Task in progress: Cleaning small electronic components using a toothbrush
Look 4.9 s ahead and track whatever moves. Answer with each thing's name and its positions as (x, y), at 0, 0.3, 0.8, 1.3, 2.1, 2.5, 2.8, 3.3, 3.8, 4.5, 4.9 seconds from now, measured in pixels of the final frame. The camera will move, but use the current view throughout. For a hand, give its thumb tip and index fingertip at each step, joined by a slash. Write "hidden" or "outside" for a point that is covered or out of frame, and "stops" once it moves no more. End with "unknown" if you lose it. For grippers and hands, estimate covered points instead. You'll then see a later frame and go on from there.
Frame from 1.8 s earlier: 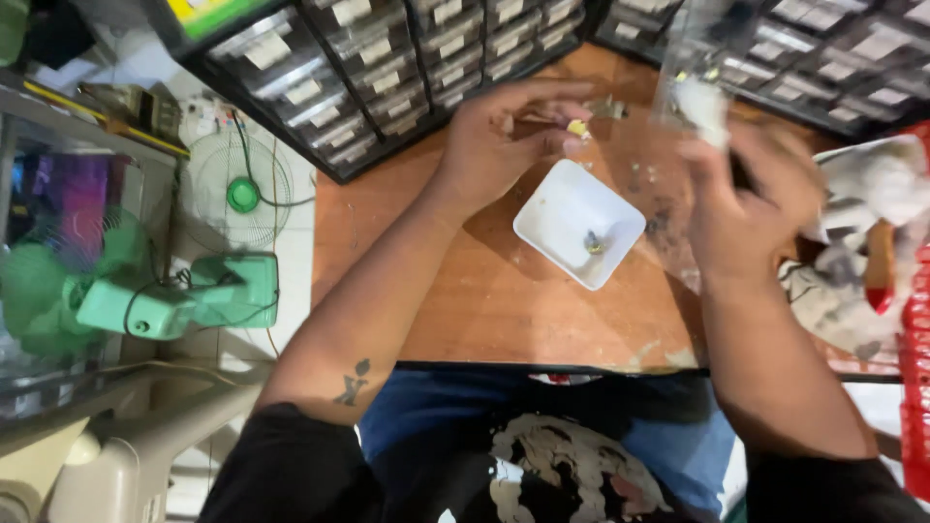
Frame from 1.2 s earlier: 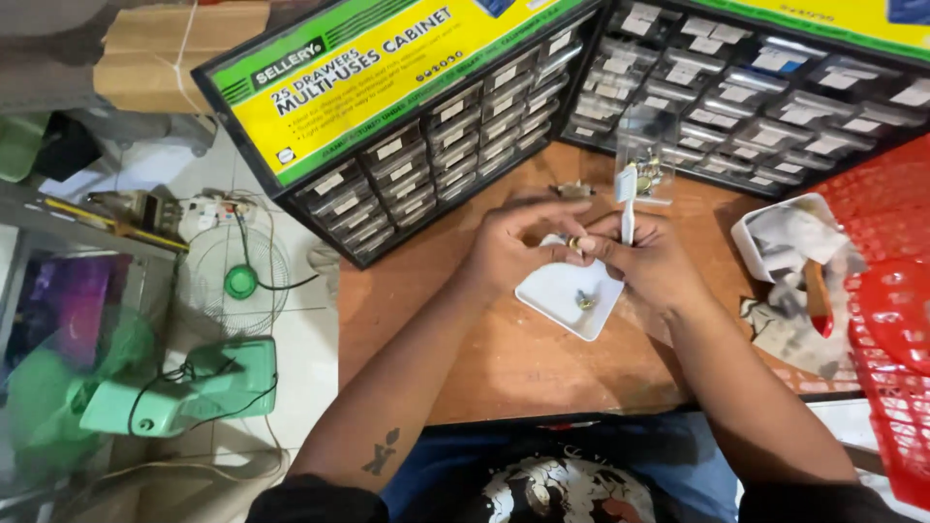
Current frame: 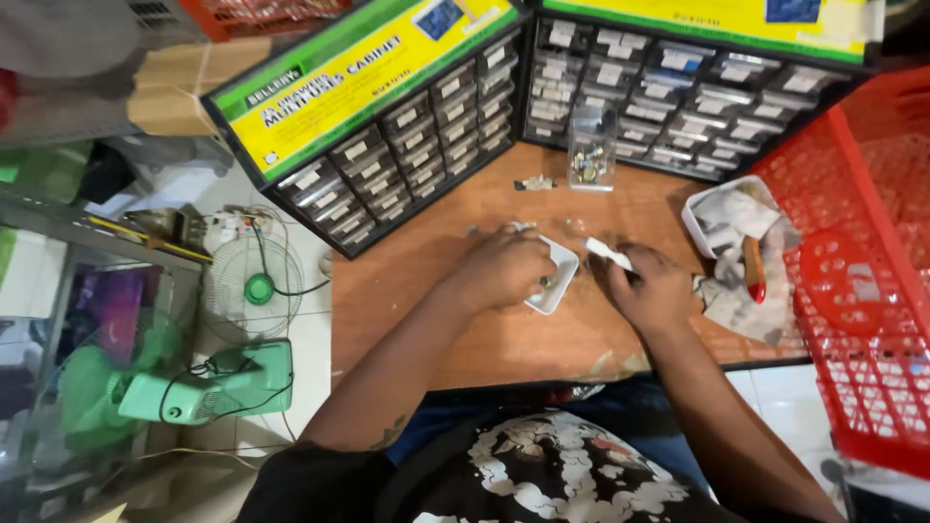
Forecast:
white toothbrush: (613, 259) (616, 259) (609, 268) (594, 273) (549, 231) (546, 233) (554, 231) (547, 229) (550, 238) (538, 261) (569, 251)
small round metal potentiometer: (545, 282) (545, 275) (524, 246) (502, 224) (502, 225) (499, 226) (500, 224) (501, 225) (497, 223) (505, 243) (512, 244)
left hand: (544, 288)/(549, 275) (540, 282)/(551, 270) (527, 254)/(525, 237) (503, 231)/(503, 212) (497, 228)/(508, 211) (497, 229)/(509, 211) (494, 228)/(508, 212) (494, 225)/(513, 221) (486, 222)/(505, 219) (498, 241)/(511, 237) (504, 243)/(516, 237)
right hand: (612, 260)/(618, 251) (613, 260)/(618, 252) (603, 278)/(608, 257) (584, 276)/(615, 271) (539, 235)/(564, 242) (538, 233)/(560, 242) (545, 228)/(564, 241) (551, 227)/(560, 254) (558, 243)/(561, 264) (543, 264)/(542, 276) (576, 260)/(572, 268)

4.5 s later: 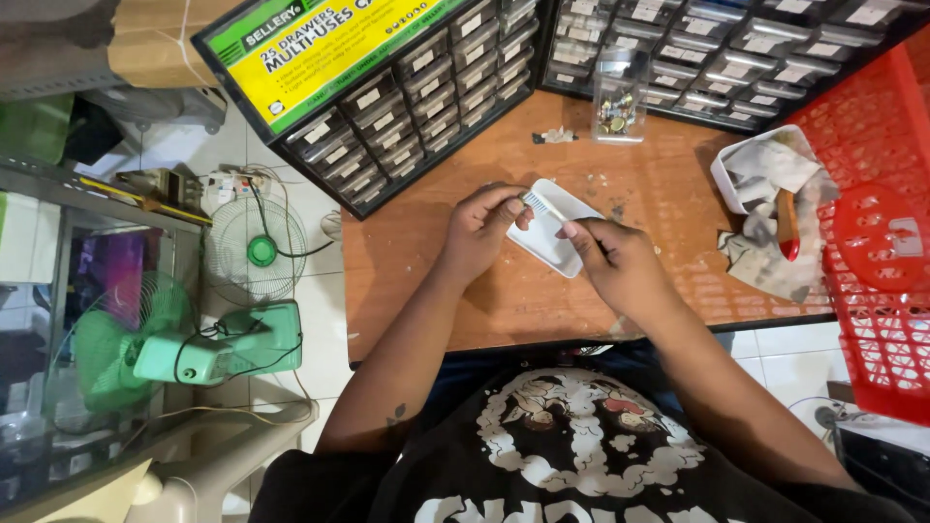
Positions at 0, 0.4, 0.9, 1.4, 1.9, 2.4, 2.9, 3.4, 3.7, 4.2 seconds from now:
white toothbrush: (559, 219) (593, 209) (567, 200) (565, 200) (564, 203) (559, 204) (559, 215) (560, 216) (556, 211) (570, 211)
small round metal potentiometer: (525, 200) (533, 202) (526, 192) (527, 192) (528, 192) (527, 195) (522, 194) (523, 194) (519, 191) (502, 179)
left hand: (518, 199)/(531, 194) (525, 201)/(538, 194) (516, 193)/(530, 188) (522, 197)/(530, 181) (518, 193)/(528, 180) (518, 195)/(531, 185) (515, 192)/(529, 183) (514, 194)/(528, 185) (511, 190)/(527, 182) (492, 179)/(513, 171)
right hand: (565, 223)/(563, 235) (600, 218)/(595, 226) (577, 213)/(572, 215) (572, 215)/(569, 214) (569, 216)/(571, 213) (567, 217)/(565, 221) (572, 228)/(564, 235) (572, 227)/(566, 230) (567, 227)/(562, 228) (576, 221)/(571, 223)

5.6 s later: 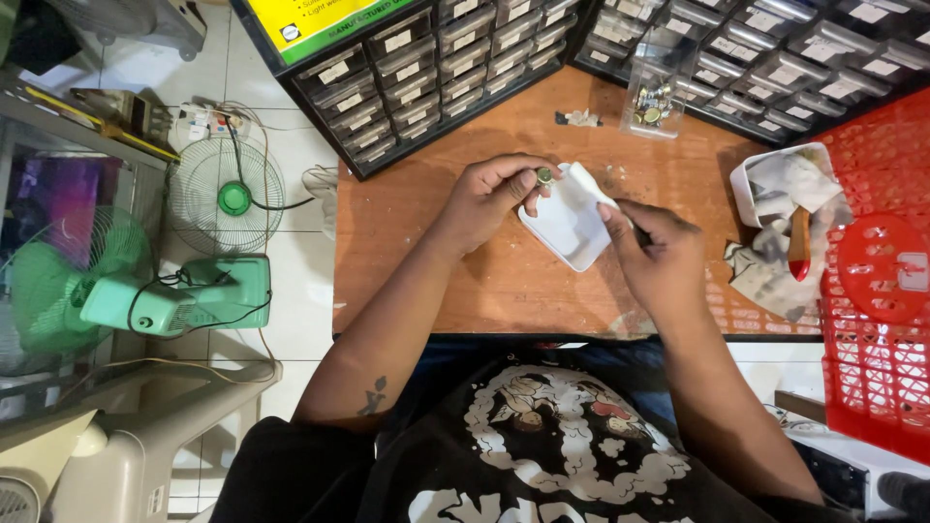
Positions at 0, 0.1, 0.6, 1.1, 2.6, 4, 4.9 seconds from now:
white toothbrush: (599, 196) (597, 196) (584, 205) (590, 203) (581, 203) (591, 212) (585, 205)
left hand: (531, 174)/(549, 170) (532, 171)/(553, 170) (534, 172)/(552, 166) (538, 173)/(554, 168) (556, 193)/(564, 170) (557, 193)/(563, 170) (565, 202)/(552, 181)
right hand: (598, 213)/(602, 206) (597, 217)/(599, 209) (586, 221)/(586, 212) (589, 216)/(592, 207) (583, 197)/(582, 188) (601, 235)/(597, 214) (595, 228)/(596, 206)

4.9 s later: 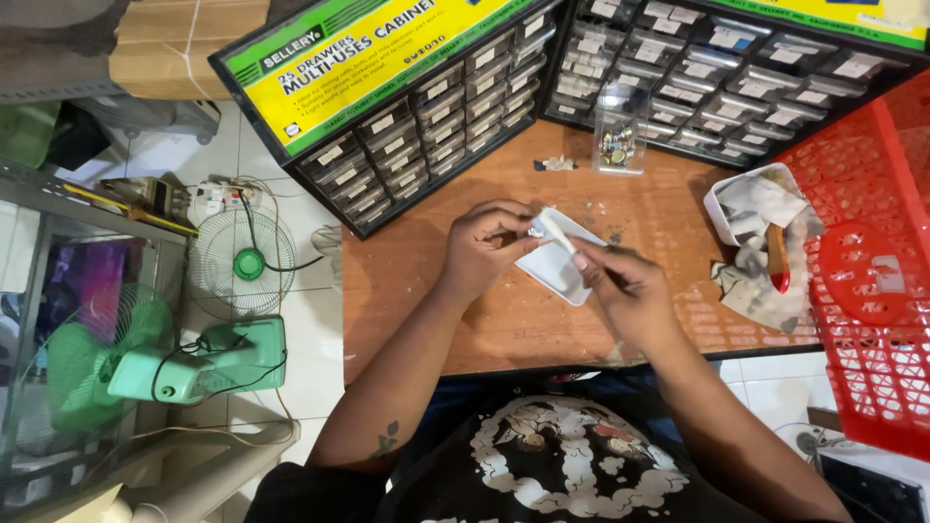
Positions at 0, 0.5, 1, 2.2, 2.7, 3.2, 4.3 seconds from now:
white toothbrush: (564, 243) (560, 244) (558, 245) (578, 244) (568, 253) (572, 250) (583, 261)
left hand: (545, 241)/(531, 224) (540, 230)/(526, 216) (539, 229)/(526, 222) (541, 238)/(542, 216) (525, 225)/(534, 211) (536, 246)/(537, 229) (517, 224)/(523, 205)
right hand: (575, 262)/(574, 242) (570, 264)/(563, 247) (570, 263)/(562, 244) (593, 264)/(587, 246) (588, 272)/(577, 253) (591, 266)/(578, 247) (603, 279)/(591, 259)

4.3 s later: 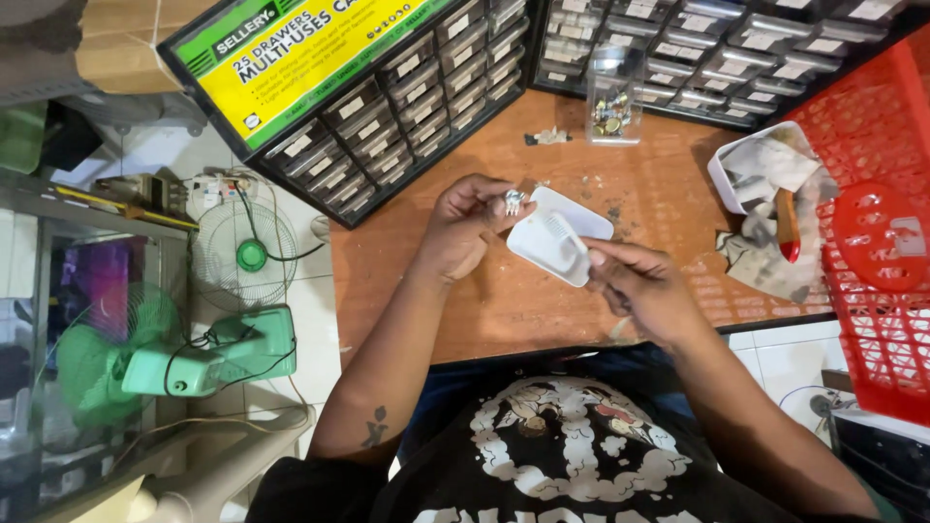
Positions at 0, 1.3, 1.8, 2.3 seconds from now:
white toothbrush: (577, 241) (677, 210) (636, 120) (622, 134)
small round metal potentiometer: (513, 200) hidden (501, 218) (501, 218)
left hand: (506, 206)/(511, 185) (479, 250)/(476, 239) (456, 286)/(466, 276) (451, 287)/(460, 276)
right hand: (599, 259)/(586, 239) (681, 231)/(681, 216) (652, 144)/(651, 126) (621, 155)/(637, 182)

